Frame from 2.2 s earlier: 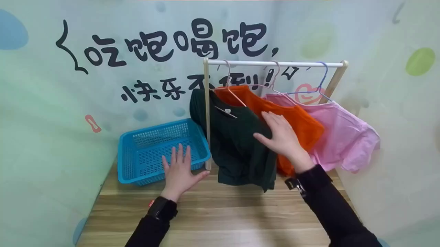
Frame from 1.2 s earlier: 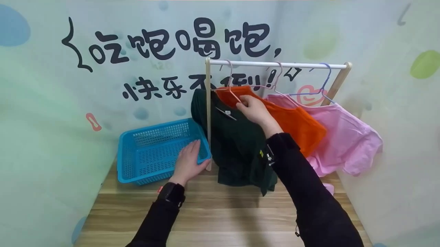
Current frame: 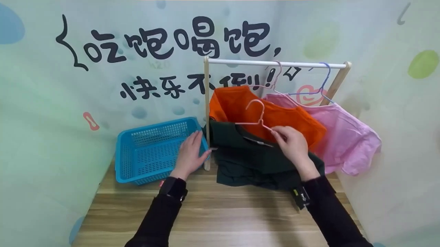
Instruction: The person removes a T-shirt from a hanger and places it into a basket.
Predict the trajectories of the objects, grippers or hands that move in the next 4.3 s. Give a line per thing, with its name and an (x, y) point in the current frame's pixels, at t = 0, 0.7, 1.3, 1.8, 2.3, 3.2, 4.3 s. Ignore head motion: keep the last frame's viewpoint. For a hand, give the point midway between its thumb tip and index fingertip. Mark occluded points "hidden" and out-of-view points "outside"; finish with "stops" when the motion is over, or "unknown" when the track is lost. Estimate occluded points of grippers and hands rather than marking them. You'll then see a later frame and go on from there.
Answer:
dark green T-shirt: (256, 159) (262, 166) (259, 168) (254, 163) (254, 168) (248, 178) (251, 176)
pink hanger: (260, 128) (266, 141) (271, 140) (282, 136) (272, 140) (249, 148) (221, 140)
left hand: (205, 135) (218, 135) (214, 138) (192, 135) (201, 140) (204, 146) (177, 145)
right hand: (270, 126) (276, 138) (282, 134) (292, 132) (282, 136) (271, 134) (287, 138)

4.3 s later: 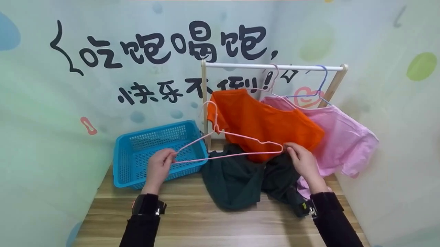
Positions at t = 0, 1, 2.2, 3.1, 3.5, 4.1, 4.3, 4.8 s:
dark green T-shirt: (249, 180) (249, 180) (249, 180) (249, 180) (249, 180) (246, 179) (244, 176) (238, 175)
pink hanger: (220, 144) (269, 111) (235, 104) (229, 105) stops
left hand: (175, 149) (178, 143) (203, 157) (237, 179) (237, 186) (229, 194) (222, 184) (206, 145)
right hand: (285, 141) (315, 126) (272, 112) (279, 150) (279, 157) (280, 158) (282, 158) (282, 153)

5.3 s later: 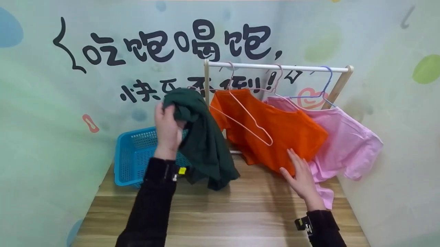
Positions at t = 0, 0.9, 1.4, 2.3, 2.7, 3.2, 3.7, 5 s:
dark green T-shirt: (203, 137) (171, 142) (166, 146) (173, 147) (171, 148) (167, 150) stops
orange T-shirt: (272, 131) (272, 131) (272, 131) (272, 131) (272, 131) (272, 131) (272, 131) (276, 148)
pink hanger: (276, 97) (276, 97) (276, 97) (276, 97) (276, 97) (276, 97) (276, 97) (286, 123)
left hand: (172, 96) (151, 110) (187, 150) (169, 136) (155, 135) (175, 142) (196, 151) (209, 161)
right hand: (283, 154) (289, 148) (292, 141) (291, 114) (291, 107) (284, 103) (284, 98) (300, 122)

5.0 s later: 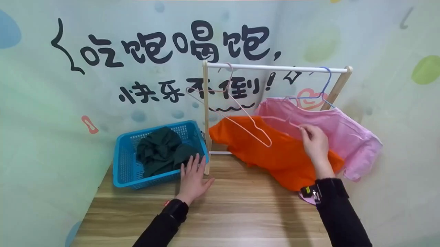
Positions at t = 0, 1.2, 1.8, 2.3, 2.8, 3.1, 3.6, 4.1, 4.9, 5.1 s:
orange T-shirt: (275, 150) (258, 168) (255, 171) (254, 172) (255, 171) (256, 171) (257, 171) (254, 173) stops
pink hanger: (285, 123) (269, 174) (263, 176) (265, 176) (277, 171) (281, 168) (281, 166) (269, 171) (256, 170) (247, 169)
left hand: (209, 163) (230, 172) (229, 178) (229, 178) (216, 174) (209, 172) (210, 171) (220, 165) (206, 167) (198, 166)
right hand: (299, 122) (280, 166) (264, 166) (261, 166) (277, 160) (284, 157) (286, 155) (276, 158) (275, 165) (279, 166)

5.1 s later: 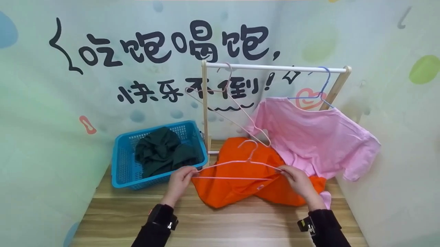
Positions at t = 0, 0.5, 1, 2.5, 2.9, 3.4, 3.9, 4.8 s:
pink hanger: (246, 169) (231, 169) (229, 165) (313, 116) (304, 104) (286, 111) stops
left hand: (196, 166) (180, 169) (178, 166) (203, 171) (211, 176) (226, 184) (236, 190) (224, 188)
right hand: (278, 166) (282, 163) (277, 160) (347, 140) (336, 125) (322, 125) (317, 127) (324, 149)

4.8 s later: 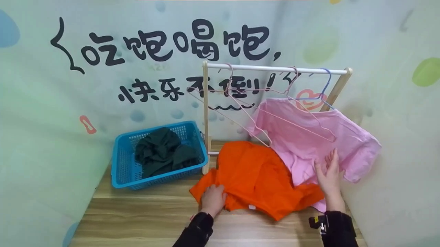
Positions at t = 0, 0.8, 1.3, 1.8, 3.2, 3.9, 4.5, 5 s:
orange T-shirt: (254, 180) (232, 168) (188, 131) (168, 134) (168, 150) (158, 149) (153, 151) (154, 151)
left hand: (223, 188) (199, 132) (149, 89) (140, 96) (192, 159) (162, 151) (151, 164) (154, 158)
right hand: (325, 150) (311, 154) (310, 156) (308, 159) (305, 155) (323, 128) (327, 110) (324, 104)

